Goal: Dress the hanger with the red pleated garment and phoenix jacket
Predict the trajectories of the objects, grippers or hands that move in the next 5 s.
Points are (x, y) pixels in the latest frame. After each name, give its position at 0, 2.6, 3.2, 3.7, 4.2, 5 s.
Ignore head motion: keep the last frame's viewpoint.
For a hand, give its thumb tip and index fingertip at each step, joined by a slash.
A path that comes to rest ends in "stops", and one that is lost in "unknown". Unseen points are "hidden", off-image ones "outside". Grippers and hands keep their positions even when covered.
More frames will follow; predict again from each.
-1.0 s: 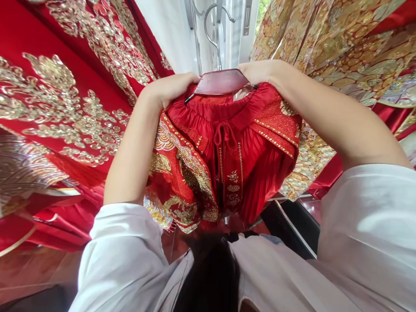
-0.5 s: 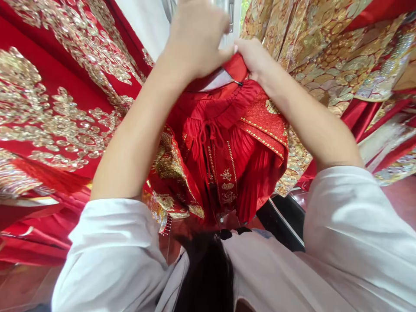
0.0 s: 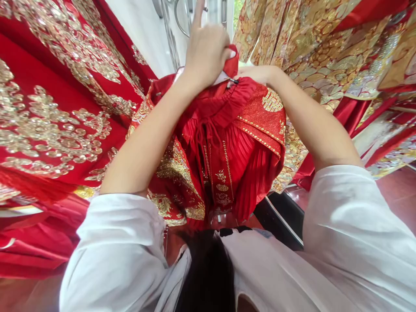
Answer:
red phoenix-embroidered jacket: (174, 173) (205, 142) (207, 143) (209, 144) (212, 146) (209, 138)
maroon clothes hanger: (207, 76) (198, 78) stops
left hand: (228, 49)/(223, 55) (167, 70)/(164, 62) (158, 101)/(155, 114) (139, 127)/(142, 131) (145, 133)/(147, 129) (162, 47)/(153, 71)
right hand: (226, 88)/(226, 82) (246, 88)/(243, 71) (249, 79)/(257, 89) (279, 116)/(284, 120) (297, 122)/(305, 134) (230, 46)/(249, 64)

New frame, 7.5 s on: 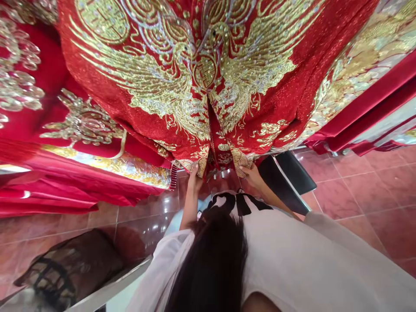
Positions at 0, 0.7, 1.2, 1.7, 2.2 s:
red phoenix-embroidered jacket: (208, 78) (208, 86) stops
right hand: (240, 167)/(243, 161) (232, 171)/(236, 167) (231, 167)/(236, 166) (227, 163)/(232, 165) (228, 172)/(230, 175)

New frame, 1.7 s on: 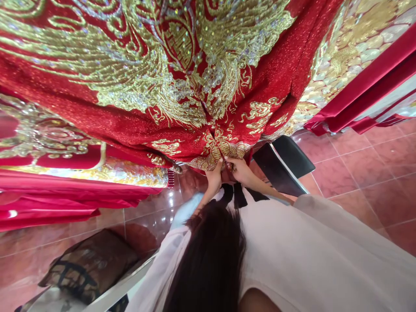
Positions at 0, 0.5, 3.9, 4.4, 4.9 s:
red phoenix-embroidered jacket: (192, 74) (194, 74) (184, 61) (156, 63) (160, 58)
left hand: (223, 158)/(210, 152) (219, 160)/(212, 156) (208, 169)/(209, 163) unknown
right hand: (222, 157)/(228, 158) (225, 166)/(227, 169) unknown

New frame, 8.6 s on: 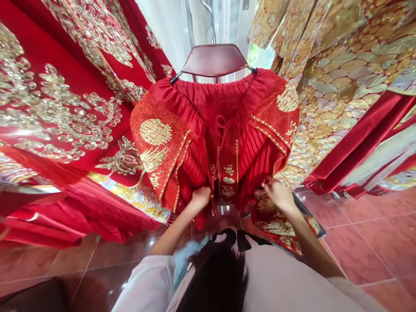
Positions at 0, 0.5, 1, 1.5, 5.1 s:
red pleated skirt: (218, 147) (221, 154) (221, 150) (219, 150) (223, 162)
right hand: (266, 192)/(267, 188) (228, 143)/(222, 118) (227, 157)/(225, 156) (219, 169)/(219, 172) (295, 94)/(294, 108)

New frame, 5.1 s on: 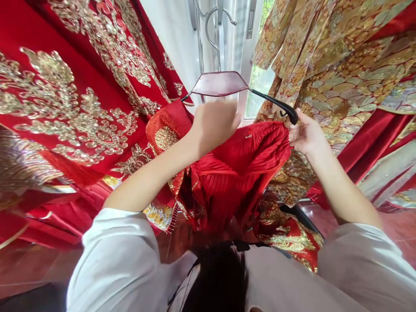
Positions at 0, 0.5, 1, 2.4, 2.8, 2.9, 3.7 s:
red pleated skirt: (224, 169) (226, 163) (225, 154) (218, 156) stops
left hand: (234, 115)/(231, 113) (266, 88)/(248, 92) (256, 89)/(252, 91) (170, 92)/(168, 114) (173, 105)/(173, 115) (176, 104)/(178, 110) (173, 98)/(166, 105)
right hand: (292, 108)/(291, 121) (296, 111)/(287, 112) unknown

